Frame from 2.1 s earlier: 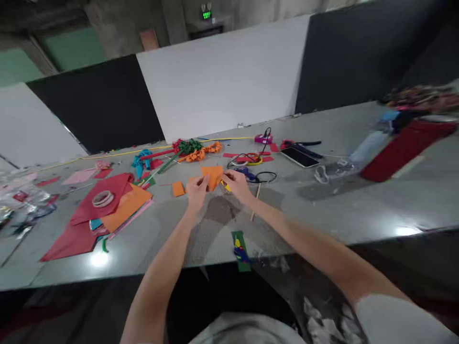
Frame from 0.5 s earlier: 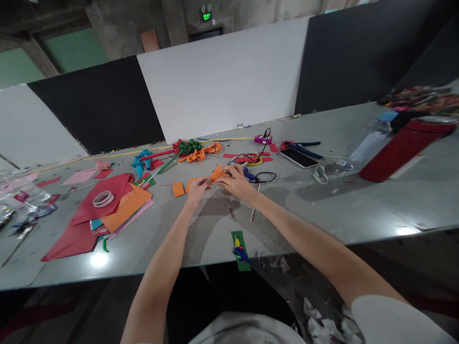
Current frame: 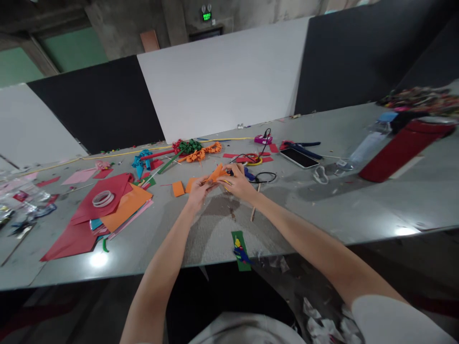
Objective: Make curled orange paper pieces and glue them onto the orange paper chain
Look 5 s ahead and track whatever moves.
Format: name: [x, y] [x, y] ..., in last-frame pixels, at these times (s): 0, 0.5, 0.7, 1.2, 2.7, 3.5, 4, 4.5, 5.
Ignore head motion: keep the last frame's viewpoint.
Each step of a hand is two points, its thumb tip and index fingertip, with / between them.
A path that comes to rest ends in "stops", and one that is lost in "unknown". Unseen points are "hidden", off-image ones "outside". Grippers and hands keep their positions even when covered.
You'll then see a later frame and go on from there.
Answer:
right hand: [219, 182]/[216, 181] [217, 179]/[218, 181] [217, 183]/[215, 181] [216, 182]/[215, 182] [216, 177]/[223, 169] [219, 175]/[219, 177] [219, 173]/[221, 181] [218, 175]/[219, 180] [222, 171]/[225, 181]

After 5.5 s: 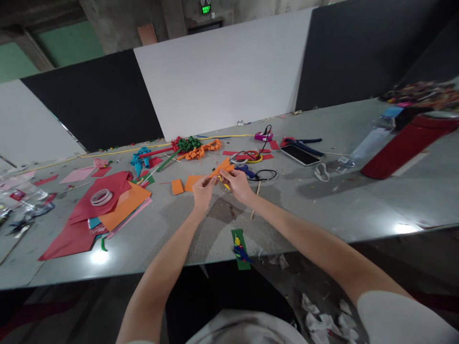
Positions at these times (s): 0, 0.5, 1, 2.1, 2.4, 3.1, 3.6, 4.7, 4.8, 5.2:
small orange paper piece: [224, 167] [224, 167] [223, 168] [224, 167] [224, 167] [224, 167] [224, 169] [222, 188] [220, 189] [218, 190]

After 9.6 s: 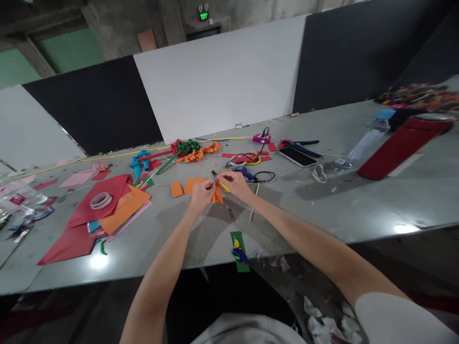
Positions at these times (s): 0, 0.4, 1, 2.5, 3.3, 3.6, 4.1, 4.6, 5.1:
small orange paper piece: [217, 193] [217, 193] [220, 183] [216, 186] stops
left hand: [216, 183]/[218, 189] [216, 182]/[218, 188] [218, 181]/[218, 188] [217, 182]/[216, 187] [217, 182]/[216, 180] [216, 181]/[217, 176] [214, 183]/[220, 176] [214, 185]/[220, 177] [216, 182]/[216, 188]
right hand: [218, 178]/[217, 181] [217, 178]/[216, 182] [222, 169]/[223, 174] [230, 163]/[228, 167] [219, 175]/[217, 177] [219, 175]/[216, 177] [220, 175]/[217, 178] [219, 174]/[219, 181] [220, 172]/[220, 180]

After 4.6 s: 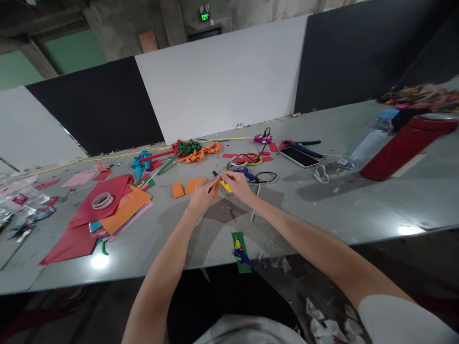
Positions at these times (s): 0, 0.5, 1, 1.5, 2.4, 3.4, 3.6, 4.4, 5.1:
small orange paper piece: [216, 189] [218, 187] [219, 187] [219, 187] [220, 188] [213, 183] stops
left hand: [215, 185]/[221, 178] [217, 183]/[217, 189] [220, 183]/[218, 186] [219, 181]/[219, 187] [219, 180]/[217, 188] [211, 178]/[211, 178] [208, 177]/[208, 179] [212, 178]/[213, 181] [211, 177]/[212, 181]
right hand: [220, 174]/[220, 182] [221, 173]/[222, 180] [220, 175]/[222, 180] [220, 173]/[222, 179] [219, 176]/[221, 181] [214, 181]/[217, 183] stops

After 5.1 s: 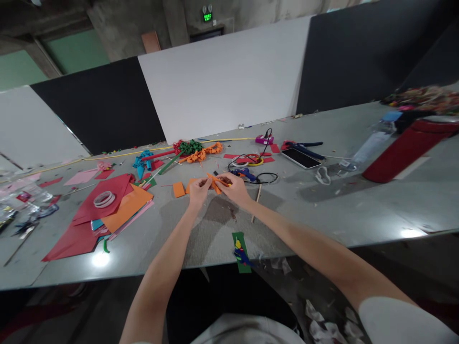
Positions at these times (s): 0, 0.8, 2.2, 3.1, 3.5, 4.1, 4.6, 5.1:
small orange paper piece: [214, 183] [211, 182] [218, 187] [218, 189] [220, 193] [217, 185] hidden hidden
left hand: [212, 177]/[213, 181] [209, 177]/[210, 180] [215, 178]/[215, 182] [217, 178]/[215, 187] [223, 182]/[218, 191] [219, 184]/[220, 190] [218, 187]/[221, 186] [217, 188]/[220, 186]

